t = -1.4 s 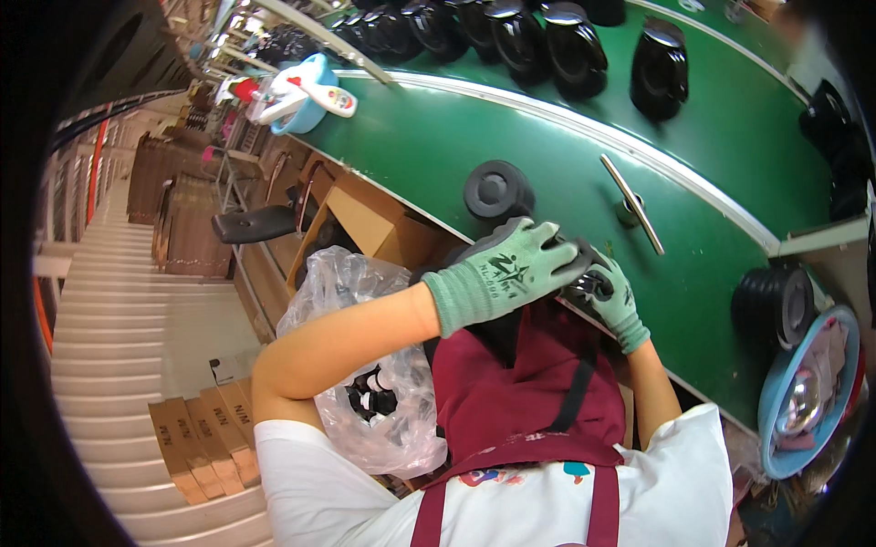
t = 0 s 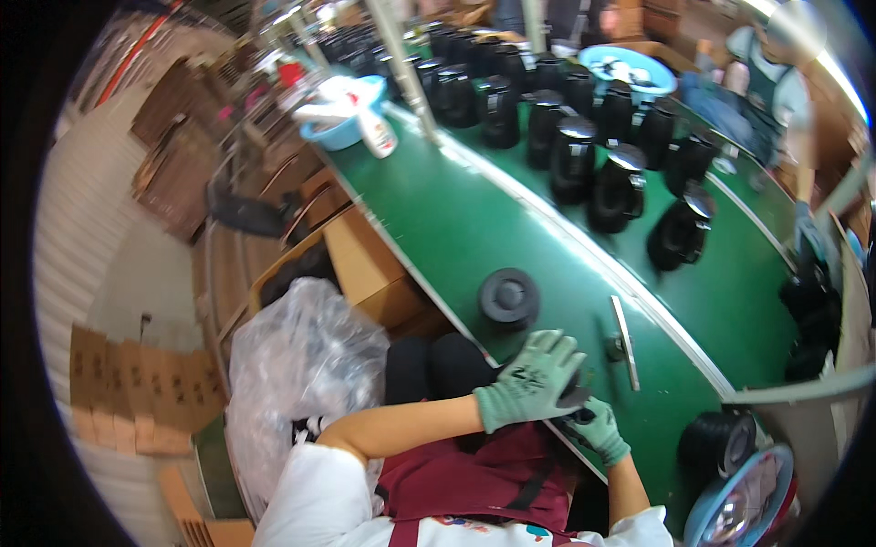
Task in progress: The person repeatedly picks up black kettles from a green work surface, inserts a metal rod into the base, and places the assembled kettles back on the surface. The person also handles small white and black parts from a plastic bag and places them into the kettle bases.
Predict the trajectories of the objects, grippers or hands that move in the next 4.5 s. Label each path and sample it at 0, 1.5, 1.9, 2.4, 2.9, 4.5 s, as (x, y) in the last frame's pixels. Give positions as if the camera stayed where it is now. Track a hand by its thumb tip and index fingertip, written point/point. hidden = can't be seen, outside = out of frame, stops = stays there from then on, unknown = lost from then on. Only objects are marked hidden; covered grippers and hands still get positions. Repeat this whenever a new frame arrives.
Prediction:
black kettle: (558, 394) (706, 265) stops
black kettle: hidden (826, 336) (774, 347) (557, 425) (464, 477) (413, 442)
round black base cap: (509, 294) (509, 294) (509, 294) (509, 294) (509, 294) (473, 424)
left hand: (586, 397)/(582, 354) (588, 410)/(589, 352) (593, 393)/(595, 343) (501, 478)/(506, 430) (425, 459)/(440, 440) (368, 439)/(388, 423)
right hand: (563, 420)/(567, 401) (809, 351)/(817, 352) (791, 319)/(803, 312) (611, 413)/(618, 392) (519, 432)/(514, 432) (483, 439)/(475, 392)

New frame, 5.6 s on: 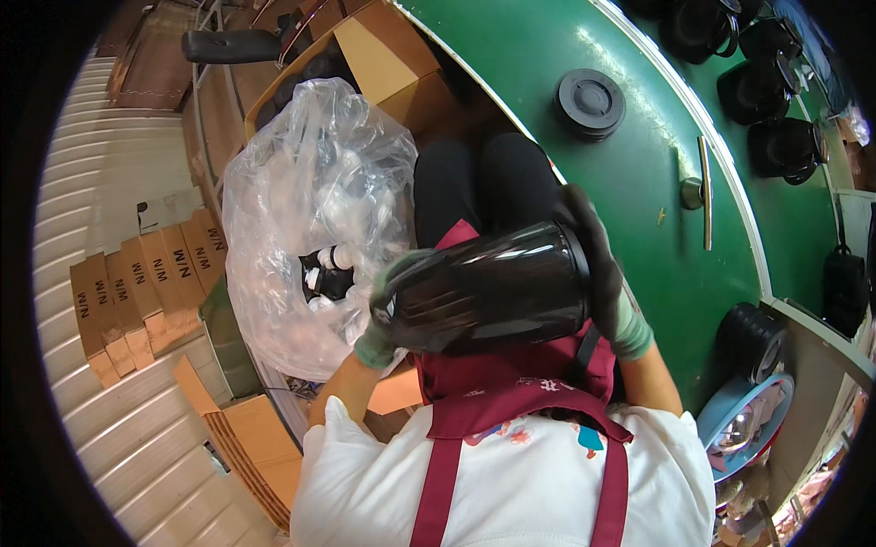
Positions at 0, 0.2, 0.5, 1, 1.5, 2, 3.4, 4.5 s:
black kettle: (482, 290) (494, 300) (489, 289) (482, 288) (485, 278) (487, 269) (492, 264) (492, 264)
metal T-handle wrench: (702, 193) (702, 193) (702, 193) (702, 193) (702, 193) (702, 193) (473, 201) (483, 203)
round black base cap: (578, 269) (579, 273) (574, 257) (562, 256) (572, 236) (489, 234) (497, 241) (476, 249)
left hand: (431, 283)/(432, 250) (441, 293)/(443, 256) (420, 286)/(427, 254) (421, 281)/(426, 243) (424, 281)/(422, 244) (488, 297)/(460, 226) (469, 235)/(446, 225) (477, 199)/(503, 169)
right hand: (588, 248)/(549, 207) (578, 233)/(542, 215) (564, 249)/(541, 206) (555, 239)/(536, 216) (563, 223)/(543, 186) (599, 203)/(619, 154) (502, 183)/(473, 163) (516, 271)/(493, 251)

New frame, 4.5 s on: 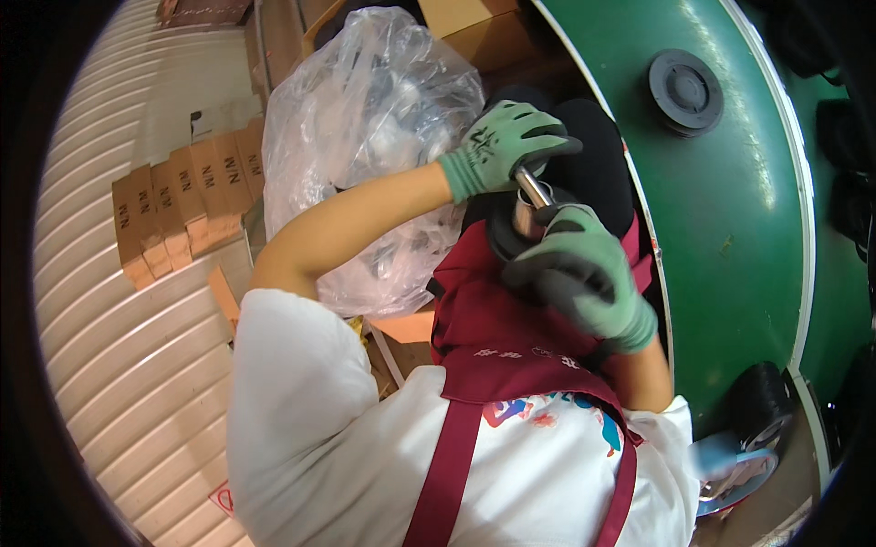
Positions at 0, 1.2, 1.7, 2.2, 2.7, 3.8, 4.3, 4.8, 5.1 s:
black kettle: (523, 253) (523, 253) (523, 253) (523, 253) (524, 237) (685, 200) (704, 213) (696, 194) (713, 197)
metal T-handle wrench: (532, 194) (490, 185) (488, 194) (471, 197) (718, 129) hidden (770, 197) stops
round black base cap: (517, 232) hidden hidden (485, 229) (523, 199) hidden hidden hidden hidden
left hand: (536, 166)/(572, 142) (520, 187)/(510, 201) (451, 227)/(454, 220) (448, 210)/(460, 178) (518, 255)/(499, 175) (411, 179)/(387, 172) (404, 181)/(398, 172) (474, 162)/(476, 153) (397, 194)/(399, 189)
right hand: (550, 279)/(532, 246) (456, 155)/(440, 142) (430, 174)/(418, 162) (466, 169)/(489, 165) (735, 175)/(736, 160) (696, 283)/(704, 270) (678, 270)/(704, 261) (693, 253)/(714, 249) (715, 256)/(739, 252)

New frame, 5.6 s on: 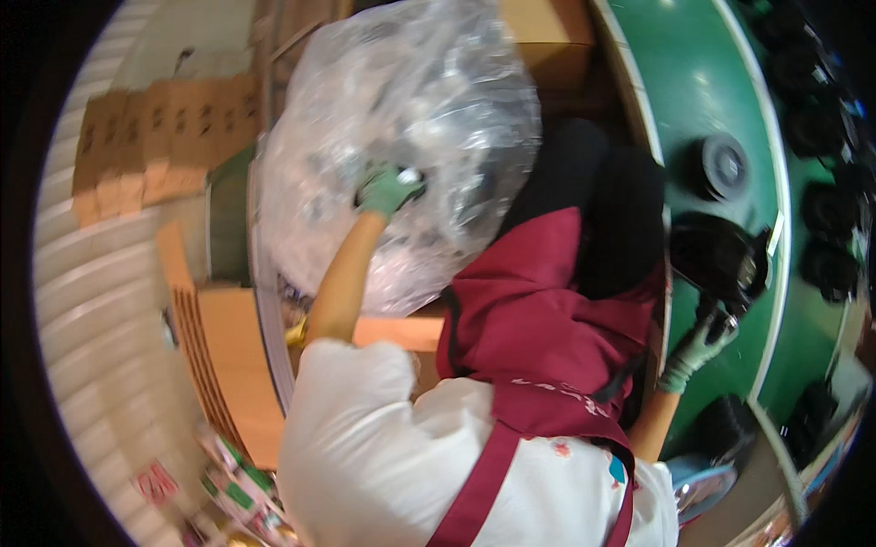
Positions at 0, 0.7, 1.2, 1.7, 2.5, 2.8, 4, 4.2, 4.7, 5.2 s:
black kettle: (717, 257) (719, 264) (727, 264) (727, 261) (719, 256) (719, 322) (767, 356) (809, 339) (826, 306) (826, 306)
black and white stopper: (409, 179) (750, 262) (746, 259) (746, 253) hidden hidden hidden hidden hidden hidden
left hand: (423, 184)/(402, 177) (718, 295)/(768, 262) (723, 281)/(763, 227) (717, 268)/(765, 225) (682, 251)/(747, 223) (680, 308)/(751, 300) (785, 372)/(835, 324) (751, 299)/(775, 278) (701, 254)/(716, 246) (694, 256)/(709, 252)
right hand: (711, 307)/(725, 306) (672, 290)/(687, 295) (673, 285)/(690, 291) (674, 286)/(689, 290) (677, 275)/(695, 273) (706, 324)/(710, 307) (752, 374)/(761, 366) (781, 359)/(787, 357) (800, 365)/(805, 373) (776, 460)/(774, 475)

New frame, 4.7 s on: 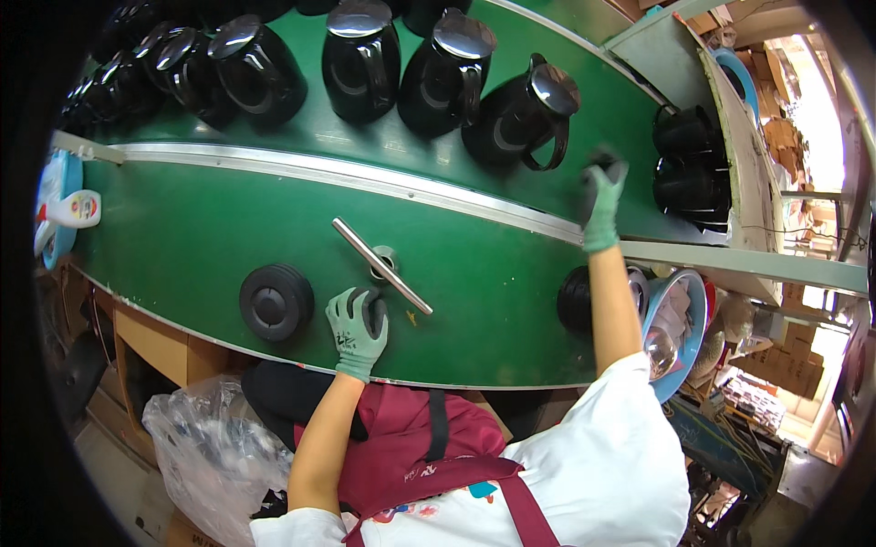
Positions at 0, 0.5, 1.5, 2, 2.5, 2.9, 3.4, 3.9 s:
black kettle: (690, 187) (687, 180) (387, 457) (315, 479) (291, 523) (303, 526) (319, 497) (322, 517)
round black base cap: (272, 304) (272, 304) (272, 304) (277, 274) (298, 497) (319, 503) (352, 460) (350, 470)
left hand: (380, 305)/(374, 291) (379, 316)/(378, 301) (378, 458)/(356, 434) (330, 484)/(312, 458) (312, 497)/(296, 467) (308, 501)/(292, 470) (296, 471)/(295, 457) (300, 493)/(288, 479)
right hand: (590, 162)/(606, 152) (701, 185)/(718, 190) (449, 402)/(448, 361) (289, 297)/(250, 249) (332, 523)/(259, 439) (348, 528)/(285, 451) (351, 459)/(315, 435) (333, 462)/(297, 426)

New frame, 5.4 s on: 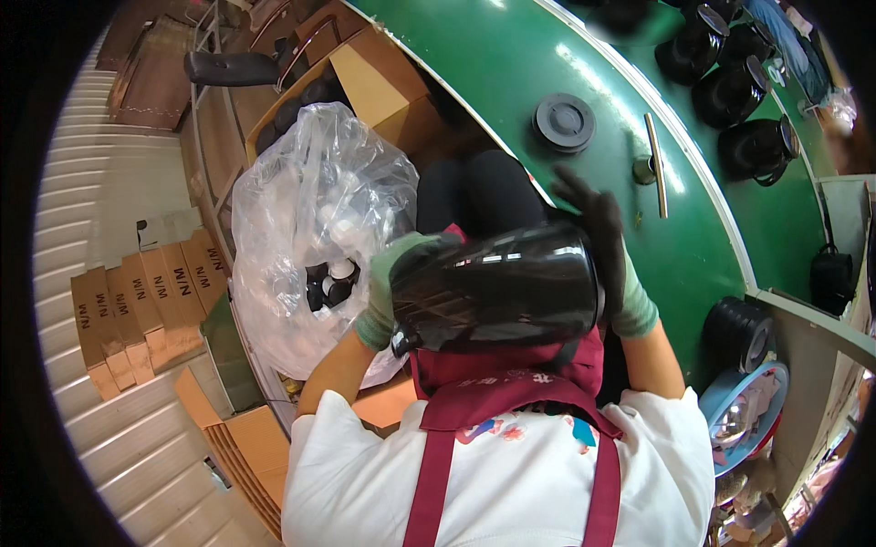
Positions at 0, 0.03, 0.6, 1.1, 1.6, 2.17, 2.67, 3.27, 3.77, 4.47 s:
black kettle: (495, 290) (495, 288) (507, 225) (475, 271) (471, 265) stops
metal T-handle wrench: (653, 167) (653, 167) (653, 167) (645, 158) (474, 183) (464, 210) (437, 222) (448, 240) (437, 229) (456, 205)
round black base cap: (594, 278) (592, 277) (551, 161) (475, 249) (442, 241) (442, 241) (450, 233) (464, 249) (459, 249) (460, 237)
left hand: (441, 284)/(437, 244) (446, 286)/(446, 250) (468, 284)/(448, 227) (487, 304)/(457, 228) (445, 238)/(401, 192) (466, 217)/(460, 200) (463, 164)/(489, 154) (449, 221)/(442, 203) (439, 245)/(431, 219) (438, 226)/(446, 181)
right hand: (592, 210)/(560, 176) (593, 217)/(569, 174) (567, 173)/(550, 153) (631, 168)/(655, 143) (539, 193)/(528, 175) (505, 207)/(473, 178) (421, 351)/(394, 327) (428, 189)/(417, 177) (432, 195)/(436, 187) (496, 211)/(487, 184)

